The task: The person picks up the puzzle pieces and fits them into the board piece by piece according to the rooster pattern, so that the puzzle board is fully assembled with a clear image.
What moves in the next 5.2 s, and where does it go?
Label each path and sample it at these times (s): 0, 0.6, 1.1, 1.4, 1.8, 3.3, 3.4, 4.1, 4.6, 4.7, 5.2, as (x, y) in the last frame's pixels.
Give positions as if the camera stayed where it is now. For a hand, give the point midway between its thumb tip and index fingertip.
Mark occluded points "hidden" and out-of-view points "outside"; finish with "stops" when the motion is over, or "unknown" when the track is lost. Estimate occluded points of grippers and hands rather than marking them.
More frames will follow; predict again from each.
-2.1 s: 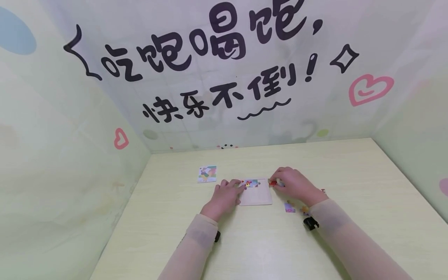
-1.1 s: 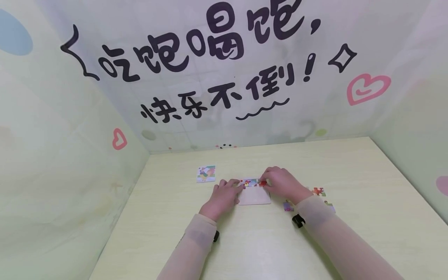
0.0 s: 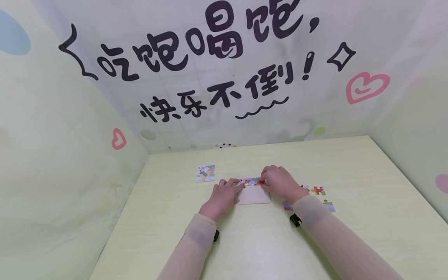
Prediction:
right hand: (263, 186) (262, 187) (263, 187) (262, 187) (262, 187) (283, 185) (285, 186) (288, 188) stops

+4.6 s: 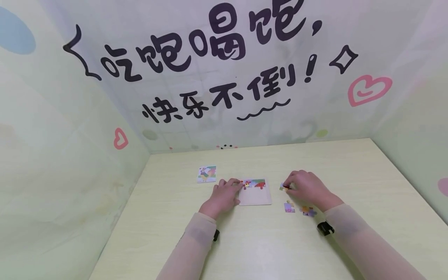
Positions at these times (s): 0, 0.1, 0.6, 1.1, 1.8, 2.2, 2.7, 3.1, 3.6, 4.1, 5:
puzzle piece with rooster chest: (284, 187) (284, 187) (284, 187) (283, 186) (273, 187) (265, 189) (256, 191) (253, 191) (249, 191) (246, 191) (244, 190)
right hand: (287, 191) (287, 191) (287, 191) (285, 191) (275, 191) (268, 192) (259, 194) (255, 195) (251, 194) stops

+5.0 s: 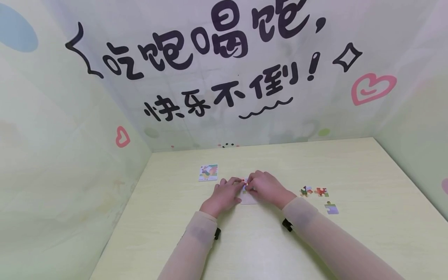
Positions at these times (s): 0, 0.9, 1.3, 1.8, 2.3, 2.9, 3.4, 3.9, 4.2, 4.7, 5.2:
right hand: (249, 192) (249, 193) (250, 193) (250, 192) (249, 192) (249, 191) (250, 190) (249, 191) (250, 192) (252, 192) (259, 188)

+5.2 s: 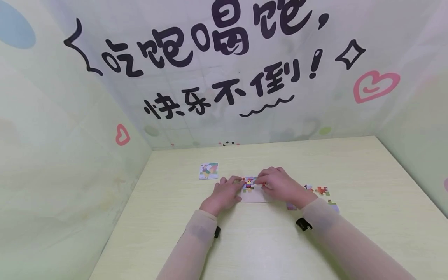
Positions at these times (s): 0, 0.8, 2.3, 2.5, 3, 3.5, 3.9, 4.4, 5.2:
right hand: (260, 187) (282, 185) (306, 186) (308, 186) (310, 185) (311, 186) (313, 187) (311, 189) (309, 191)

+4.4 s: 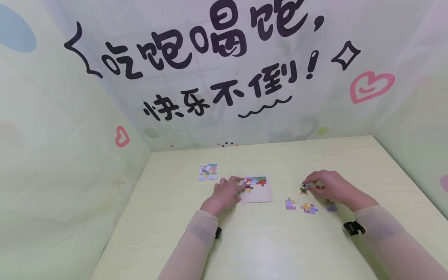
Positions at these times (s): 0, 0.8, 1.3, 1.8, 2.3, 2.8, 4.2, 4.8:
puzzle piece with dark green rooster tail: (305, 188) (305, 188) (304, 188) (303, 188) (300, 188) (294, 187) (267, 189) (261, 188)
right hand: (309, 188) (308, 191) (306, 190) (306, 191) (304, 191) (296, 190) (269, 191) (263, 190)

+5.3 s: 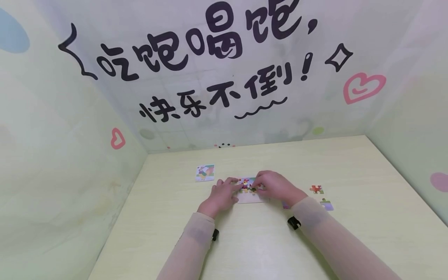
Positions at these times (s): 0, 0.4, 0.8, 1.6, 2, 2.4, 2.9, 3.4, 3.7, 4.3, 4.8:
right hand: (256, 192) (256, 191) (254, 191) (254, 192) (254, 192) (254, 192) (253, 191) (253, 191) (254, 192) (266, 188) (284, 188)

